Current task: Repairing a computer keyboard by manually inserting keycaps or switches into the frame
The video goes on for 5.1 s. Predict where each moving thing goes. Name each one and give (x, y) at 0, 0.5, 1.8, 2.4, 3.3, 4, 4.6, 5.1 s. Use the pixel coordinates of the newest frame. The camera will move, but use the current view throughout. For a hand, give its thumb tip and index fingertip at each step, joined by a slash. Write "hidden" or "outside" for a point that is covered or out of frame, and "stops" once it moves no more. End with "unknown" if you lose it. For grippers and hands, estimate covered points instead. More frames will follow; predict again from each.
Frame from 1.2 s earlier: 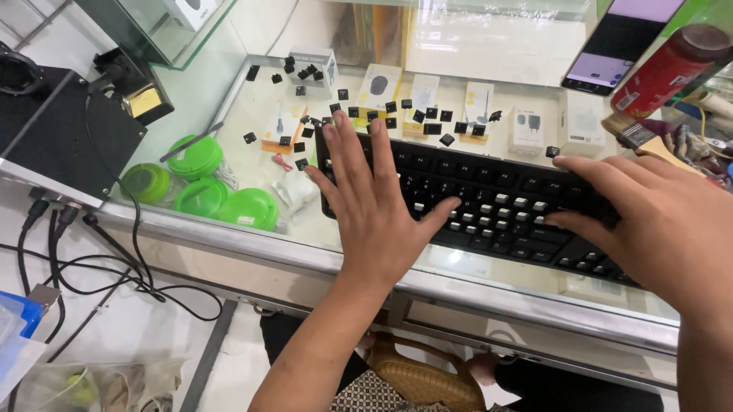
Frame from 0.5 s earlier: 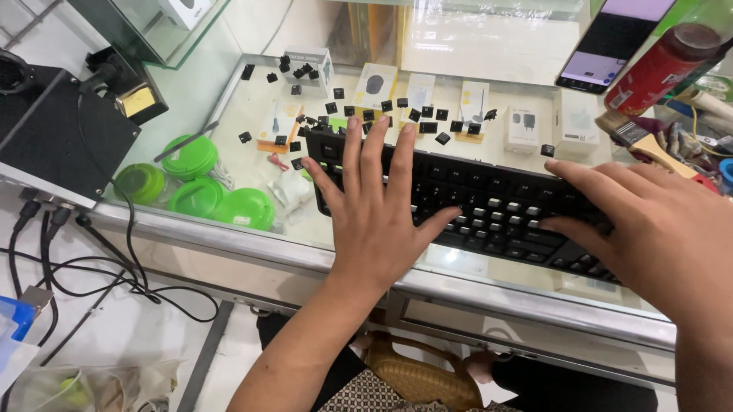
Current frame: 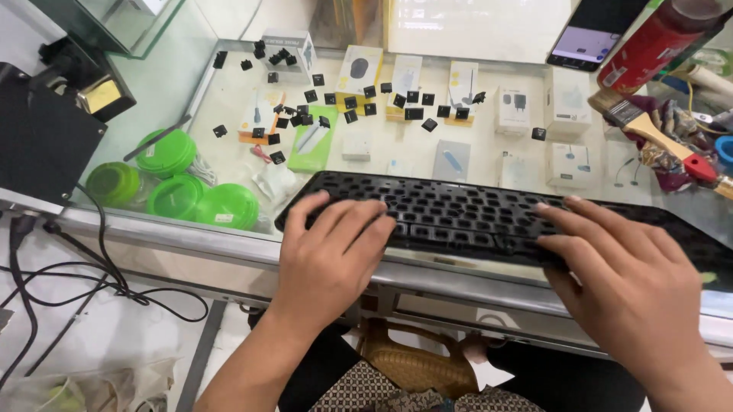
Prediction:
black keyboard frame: (498, 225) (505, 231) (483, 233) (502, 229) (512, 167) (519, 186) (516, 231) (443, 228)
left hand: (381, 223)/(389, 223) (414, 284)/(432, 225) (433, 290)/(431, 233) (426, 274)/(434, 216) (478, 161)/(447, 153) (468, 189)/(429, 180) (434, 260)/(436, 216) (408, 283)/(412, 223)
right hand: (548, 246)/(548, 244) (547, 271)/(533, 262) (489, 303)/(505, 304) (483, 312)/(486, 264) (460, 244)/(459, 190) (490, 268)/(484, 201) (490, 308)/(504, 274) (532, 386)/(492, 373)

